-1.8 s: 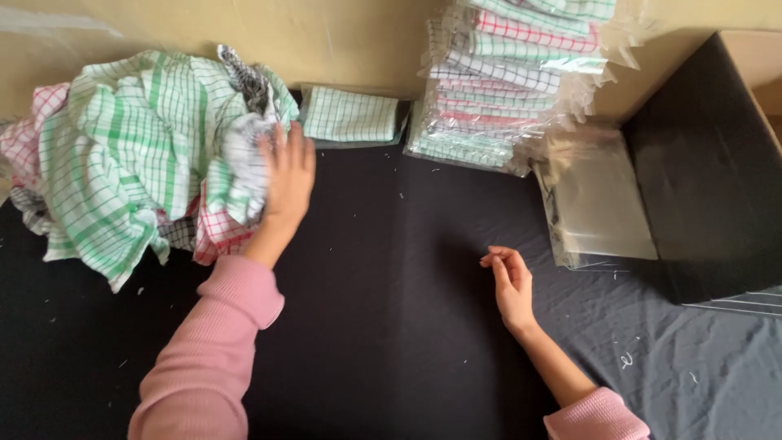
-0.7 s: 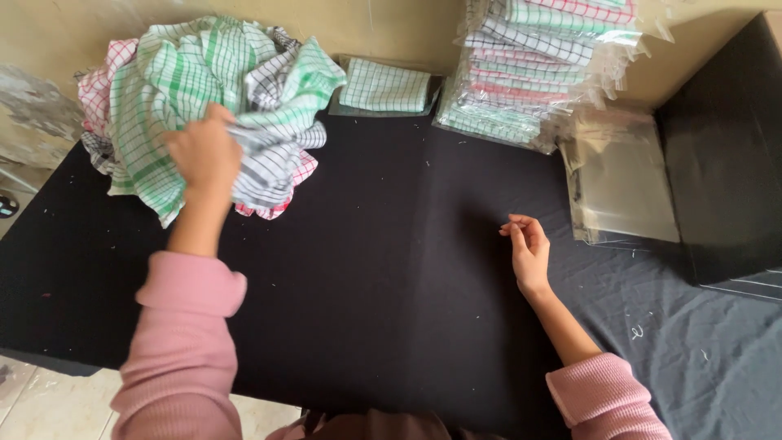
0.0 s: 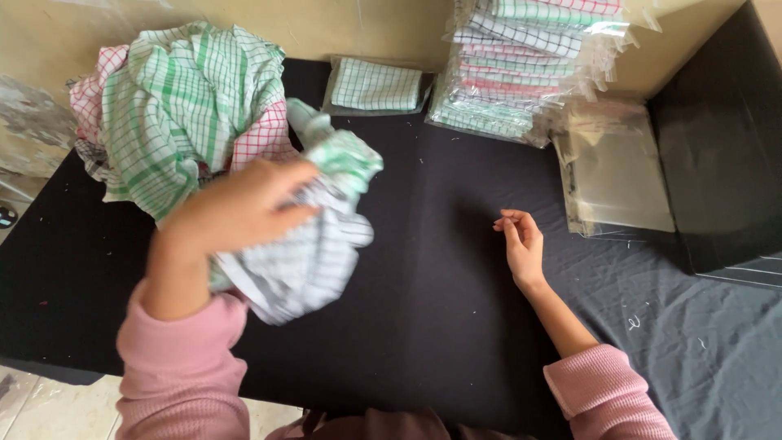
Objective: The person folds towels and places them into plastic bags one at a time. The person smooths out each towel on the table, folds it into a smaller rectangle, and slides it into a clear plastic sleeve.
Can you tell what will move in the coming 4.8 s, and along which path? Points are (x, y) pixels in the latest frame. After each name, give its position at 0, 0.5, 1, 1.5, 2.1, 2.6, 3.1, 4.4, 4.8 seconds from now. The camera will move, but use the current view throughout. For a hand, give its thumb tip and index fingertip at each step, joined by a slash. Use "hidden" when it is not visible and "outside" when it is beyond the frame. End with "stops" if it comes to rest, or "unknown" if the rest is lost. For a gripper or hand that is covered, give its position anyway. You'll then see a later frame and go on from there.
black-and-white checked towel: (293, 257) (378, 293) (378, 293) (378, 293) (398, 276) (424, 210) (422, 192) (438, 233) (450, 234)
green-and-white checked towel: (336, 165) (369, 276) (253, 95) (214, 94) stops
left hand: (306, 218)/(322, 199) (368, 252)/(346, 235) (51, 6)/(59, 9) (239, 135)/(235, 98) (429, 200)/(435, 189) (374, 126)/(374, 115) (361, 176)/(343, 169) (318, 191)/(295, 208) (361, 164)/(355, 144)
right hand: (509, 220)/(502, 212) (509, 219)/(502, 212) (510, 220)/(502, 217) (507, 219)/(500, 215) (448, 283)/(435, 256) (545, 184)/(543, 171) (432, 237)/(434, 220) (552, 299)/(552, 304) (524, 237)/(531, 233)

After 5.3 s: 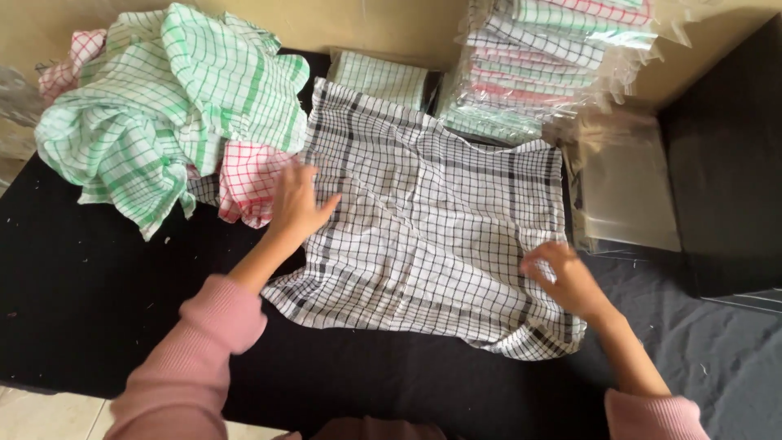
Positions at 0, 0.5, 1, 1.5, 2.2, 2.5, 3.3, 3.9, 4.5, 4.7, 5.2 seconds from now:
black-and-white checked towel: (430, 226) (425, 229) (427, 227) (426, 209) (429, 235) (428, 235) (426, 234) (426, 229) (425, 233) (426, 227) (426, 224)
left hand: (340, 194)/(317, 170) (289, 253)/(290, 234) (278, 230)/(284, 227) (303, 220)/(287, 199) (275, 256)/(270, 254) (284, 295)/(260, 296) (305, 214)/(293, 207) (311, 227)/(293, 207) (320, 230)/(320, 204) (428, 272)/(430, 250) (322, 229)/(300, 205)
right hand: (522, 268)/(520, 265) (557, 361)/(547, 364) (584, 265)/(586, 260) (564, 243)/(597, 224) (580, 304)/(590, 295) (579, 299)/(589, 291) (569, 245)/(583, 242) (566, 231)/(577, 225) (549, 229)/(557, 216) (428, 259)/(420, 242) (534, 254)/(548, 231)

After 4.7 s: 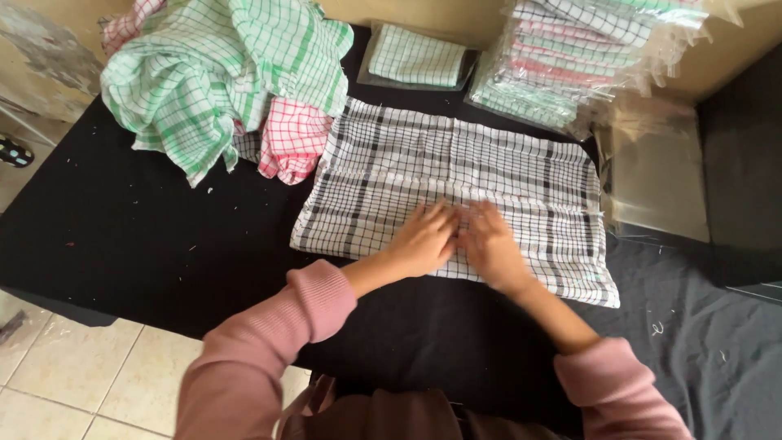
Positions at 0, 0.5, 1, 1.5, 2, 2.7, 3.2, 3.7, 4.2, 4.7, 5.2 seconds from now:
black-and-white checked towel: (457, 199) (455, 199) (455, 199) (458, 203) (460, 203) (457, 223) (453, 233) stops
left hand: (456, 242)/(460, 222) (355, 195)/(335, 172) (389, 209)/(393, 182) (431, 256)/(437, 216) (374, 149)/(374, 148) (362, 157)/(352, 143) (305, 232)/(322, 229) (318, 263)/(316, 248) (450, 207)/(458, 187) (349, 191)/(343, 165) (333, 179)/(314, 181)
right hand: (456, 232)/(450, 215) (560, 237)/(576, 217) (539, 232)/(549, 205) (470, 266)/(471, 233) (572, 189)/(574, 171) (595, 203)/(595, 198) (589, 286)/(597, 293) (601, 304)/(597, 291) (452, 200)/(452, 180) (572, 234)/(590, 215) (588, 233)/(607, 232)

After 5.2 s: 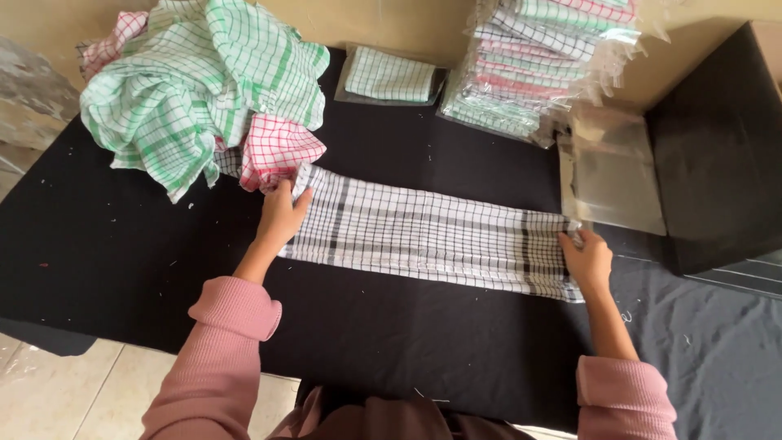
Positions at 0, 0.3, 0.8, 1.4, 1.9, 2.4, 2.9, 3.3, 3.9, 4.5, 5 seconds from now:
black-and-white checked towel: (434, 236) (444, 240) (444, 236) (440, 238) (451, 237) (488, 248) (494, 251) (493, 247) (497, 247) stops
left hand: (315, 190)/(297, 193) (324, 185)/(310, 183) (322, 214)/(330, 211) (321, 224)/(319, 182) (337, 221)/(336, 166) (409, 213)/(427, 187) (443, 205)/(446, 197) (429, 189)/(423, 193) (442, 234)/(451, 218) (443, 267)/(439, 217) (431, 233)/(441, 202)
right hand: (560, 233)/(578, 231) (576, 249)/(591, 248) (439, 220)/(448, 200) (550, 241)/(569, 224) (429, 200)/(428, 186) (482, 184)/(433, 186) (499, 175)/(450, 199) (472, 196)/(465, 213) (478, 211)/(484, 181) (442, 229)/(455, 205) (491, 205)/(482, 194)

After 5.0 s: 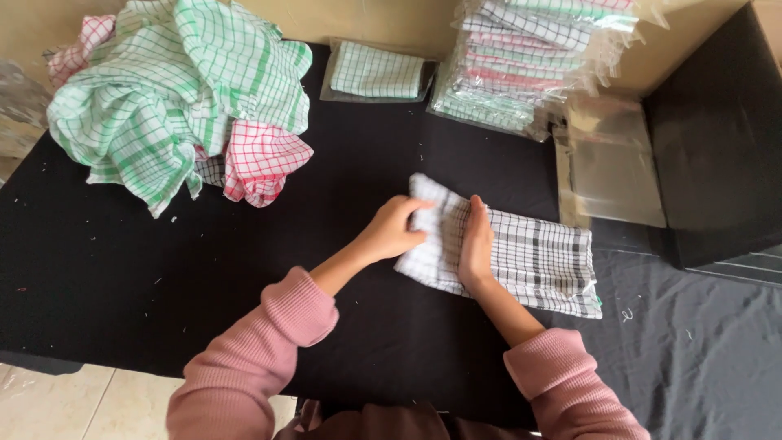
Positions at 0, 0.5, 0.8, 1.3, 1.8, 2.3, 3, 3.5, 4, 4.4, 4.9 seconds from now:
black-and-white checked towel: (499, 251) (523, 252) (523, 251) (522, 257) (523, 259) (529, 258) (469, 241) (463, 244) (484, 235) stops
left hand: (423, 237)/(432, 205) (482, 243)/(494, 214) (496, 238)/(499, 204) (494, 250)/(496, 222) (498, 257)/(494, 224) (484, 262)/(489, 232) (432, 259)/(413, 215) (420, 263)/(407, 216) (485, 237)/(500, 205) (491, 263)/(487, 227) (497, 272)/(485, 227)
right hand: (484, 207)/(476, 195) (523, 216)/(494, 200) (520, 208)/(488, 202) (512, 214)/(516, 207) (485, 224)/(487, 207) (504, 218)/(492, 206) (453, 213)/(451, 200) (428, 209)/(422, 196) (508, 192)/(487, 196) (502, 220)/(512, 195) (486, 248)/(482, 214)

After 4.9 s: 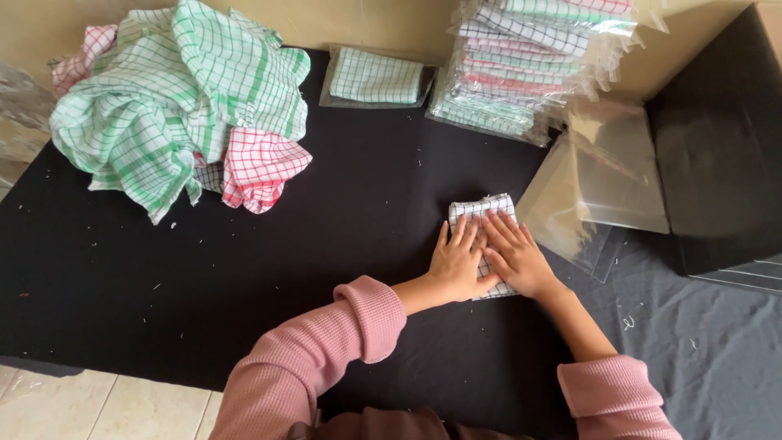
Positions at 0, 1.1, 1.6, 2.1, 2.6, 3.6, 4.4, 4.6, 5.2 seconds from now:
black-and-white checked towel: (486, 244) (457, 251) stops
clear plastic bag: (617, 166) (617, 166) (617, 166) (617, 166) (605, 169) (543, 161) (427, 253) (424, 238) (407, 229)
bunch of clear plastic sleeves: (567, 209) (567, 209) (562, 209) (583, 189) (564, 187) stops
left hand: (497, 277)/(485, 231) (476, 321)/(480, 289) (470, 329)/(486, 287) (468, 329)/(486, 284) (469, 327)/(487, 284) (463, 253)/(467, 236) (434, 225)/(432, 213) (435, 220)/(430, 205) (414, 193)/(408, 155)
right hand: (486, 253)/(482, 219) (467, 241)/(466, 248) (506, 217)/(532, 199) (566, 214)/(573, 195) (577, 198)/(584, 186) (534, 219)/(536, 219) (455, 204)/(466, 164) (450, 208)/(465, 179) (466, 207)/(461, 213)

